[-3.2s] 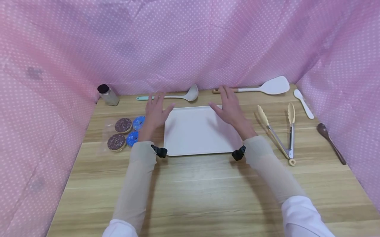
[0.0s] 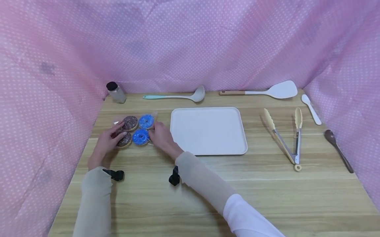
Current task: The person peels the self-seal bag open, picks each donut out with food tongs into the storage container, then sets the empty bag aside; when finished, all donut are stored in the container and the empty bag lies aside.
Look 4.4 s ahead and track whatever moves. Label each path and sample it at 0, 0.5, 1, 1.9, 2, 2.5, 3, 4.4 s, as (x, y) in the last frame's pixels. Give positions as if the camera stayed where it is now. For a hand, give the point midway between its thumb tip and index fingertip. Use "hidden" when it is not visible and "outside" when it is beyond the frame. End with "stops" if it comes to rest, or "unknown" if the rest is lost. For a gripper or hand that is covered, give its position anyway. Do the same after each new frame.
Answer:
right hand: (148, 131) (155, 129) (155, 125) (156, 134) (155, 134) (154, 137) (154, 138) (205, 108)

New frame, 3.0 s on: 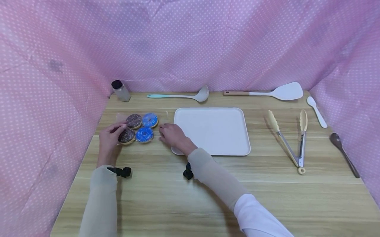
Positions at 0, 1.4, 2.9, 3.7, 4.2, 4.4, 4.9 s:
cream-tipped metal food tongs: (294, 143) (294, 143) (292, 137) (292, 138) (281, 126) (266, 120) (218, 119)
right hand: (158, 136) (209, 109) (292, 132) (294, 138) (280, 122) (263, 118) (216, 119)

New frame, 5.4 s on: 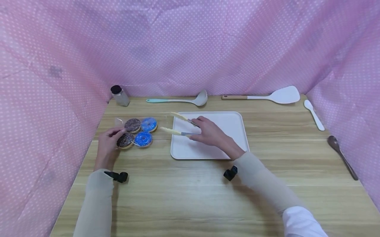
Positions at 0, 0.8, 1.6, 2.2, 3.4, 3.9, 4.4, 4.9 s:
cream-tipped metal food tongs: (190, 128) (177, 129) (174, 128) (181, 129) (218, 129) (224, 129) (222, 127) (198, 131)
light blue sprinkled donut: (149, 124) (149, 124) (148, 123) (155, 123) (191, 118) (198, 118) stops
right hand: (188, 130) (175, 131) (172, 130) (180, 130) (218, 130) (224, 131) (221, 128) (196, 132)

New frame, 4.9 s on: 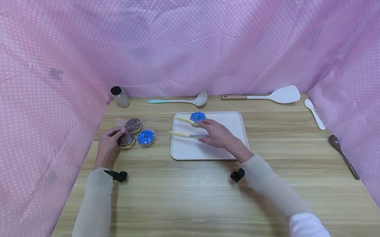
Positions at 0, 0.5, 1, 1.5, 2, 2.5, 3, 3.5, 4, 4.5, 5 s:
cream-tipped metal food tongs: (197, 131) (183, 131) (178, 136) (172, 136) (177, 136) (191, 134) (214, 131) (235, 128) (247, 129) (247, 130) (244, 128)
deep blue sprinkled donut: (146, 138) (146, 138) (146, 138) (143, 140) (147, 138) (160, 133) (181, 125) (204, 117) (218, 117) stops
right hand: (196, 132) (183, 133) (177, 137) (172, 138) (176, 137) (191, 135) (214, 132) (236, 129) (249, 130) (249, 131) (245, 129)

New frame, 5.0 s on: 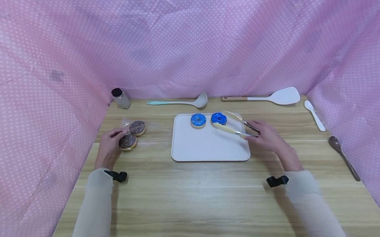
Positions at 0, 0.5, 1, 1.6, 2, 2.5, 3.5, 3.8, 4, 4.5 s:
cream-tipped metal food tongs: (244, 129) (214, 129) (188, 135) (172, 134) (165, 134) (163, 134) (166, 134) (169, 136) (174, 137) (189, 140)
chocolate sprinkled donut: (137, 128) (137, 128) (137, 128) (137, 128) (137, 128) (138, 126) (141, 127) (144, 128) (149, 129) (161, 131)
right hand: (245, 130) (213, 130) (188, 136) (170, 136) (164, 136) (162, 136) (165, 136) (169, 138) (175, 140) (189, 143)

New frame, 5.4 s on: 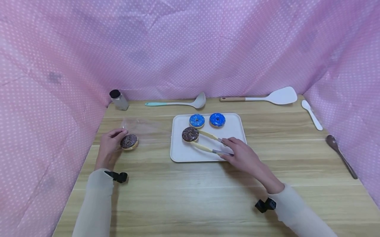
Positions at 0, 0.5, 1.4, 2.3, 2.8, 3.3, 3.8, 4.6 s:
cream-tipped metal food tongs: (220, 147) (224, 150) (214, 141) (178, 134) (166, 135) (160, 137) (158, 137) (165, 136)
chocolate sprinkled donut: (191, 135) (195, 138) (199, 136) stops
right hand: (220, 149) (225, 152) (214, 143) (177, 136) (165, 137) (159, 137) (156, 138) (164, 137)

